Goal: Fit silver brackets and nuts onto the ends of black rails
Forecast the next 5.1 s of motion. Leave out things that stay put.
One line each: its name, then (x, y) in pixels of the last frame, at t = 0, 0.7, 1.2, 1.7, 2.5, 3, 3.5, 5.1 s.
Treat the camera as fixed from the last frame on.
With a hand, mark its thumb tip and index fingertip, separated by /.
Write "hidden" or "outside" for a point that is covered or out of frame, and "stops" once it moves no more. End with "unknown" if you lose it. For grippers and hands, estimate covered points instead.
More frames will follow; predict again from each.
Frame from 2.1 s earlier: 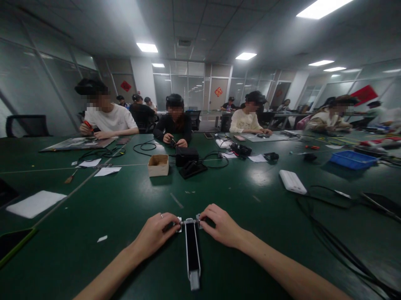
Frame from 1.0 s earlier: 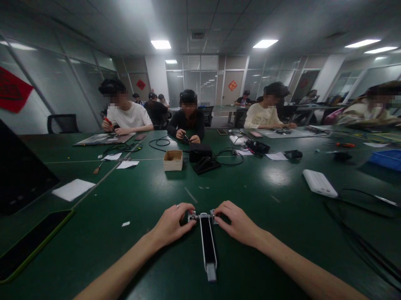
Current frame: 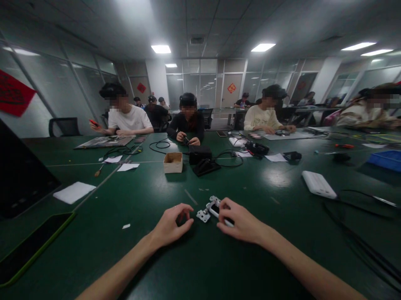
black rail with silver edges: (221, 216) (287, 176) (283, 176) (282, 176) (283, 176) (284, 177) (286, 178) (288, 179)
silver bracket: (203, 216) (275, 177) stops
left hand: (191, 221)/(193, 213) (190, 221)/(193, 215) (190, 222)/(193, 217) (191, 222)/(193, 219) (190, 222)/(193, 220) (190, 222)/(193, 221) stops
right hand: (220, 225)/(222, 225) (283, 178)/(278, 172) (283, 179)/(275, 174) stops

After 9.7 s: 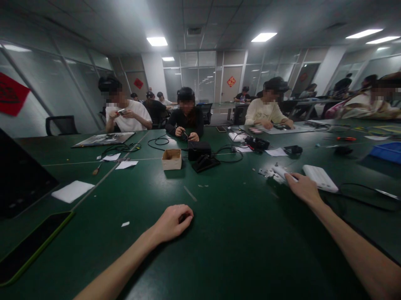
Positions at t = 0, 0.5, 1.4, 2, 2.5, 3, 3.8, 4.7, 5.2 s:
black rail with silver edges: hidden (288, 174) (285, 173) (204, 236) (203, 236) (206, 236) (204, 239) stops
silver bracket: (266, 172) (266, 172) (266, 172) (266, 172) (266, 172) (266, 172) (266, 172) (233, 200) (231, 205)
left hand: (190, 218)/(192, 219) (190, 218)/(192, 220) (190, 219)/(192, 219) (190, 220)/(195, 214) (191, 222)/(199, 209) (193, 227)/(212, 220) (193, 227)/(209, 220) stops

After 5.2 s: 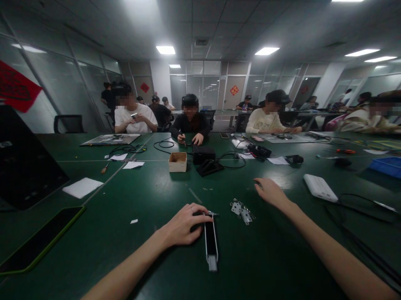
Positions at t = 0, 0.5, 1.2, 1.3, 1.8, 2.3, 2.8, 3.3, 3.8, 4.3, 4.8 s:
left hand: (200, 229)/(215, 223) (201, 229)/(216, 221) (200, 219)/(204, 215) (200, 219)/(202, 217) stops
right hand: (255, 187)/(253, 184) (257, 200)/(254, 201) (243, 200)/(238, 196) (233, 205)/(227, 200) (222, 215)/(217, 212) (220, 216)/(216, 213) (219, 217)/(214, 214) (218, 218)/(213, 215) (216, 219)/(210, 214) (242, 199)/(237, 198) (240, 198)/(238, 200)

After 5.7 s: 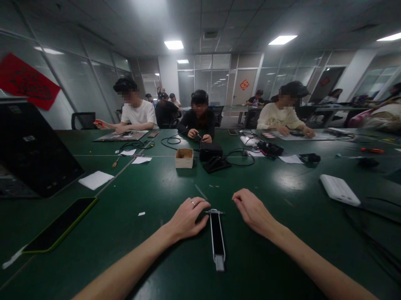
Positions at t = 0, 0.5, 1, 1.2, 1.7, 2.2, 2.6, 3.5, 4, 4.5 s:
left hand: (206, 217)/(211, 208) (213, 225)/(215, 224) (199, 209)/(201, 207) (199, 213)/(201, 210) (204, 216)/(205, 213) (207, 215)/(208, 212) (207, 216)/(205, 214) stops
right hand: (236, 200)/(233, 203) (218, 223)/(217, 228) (226, 213)/(222, 209) (227, 214)/(222, 210) (225, 213)/(222, 213) (232, 206)/(228, 204) (253, 198)/(247, 198) (251, 202)/(252, 204) stops

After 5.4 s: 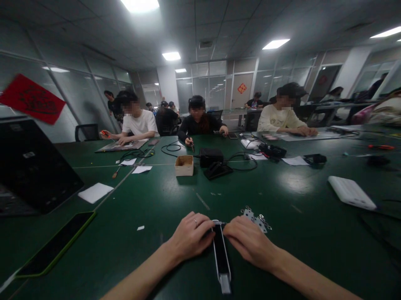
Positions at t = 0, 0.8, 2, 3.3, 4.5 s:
left hand: (212, 232)/(215, 228) (206, 227)/(207, 230) (206, 224)/(204, 226) (211, 228)/(211, 223) (209, 228)/(210, 224)
right hand: (229, 234)/(223, 237) (230, 230)/(225, 232) (231, 225)/(226, 224) (229, 225)/(225, 225) (269, 215)/(259, 216)

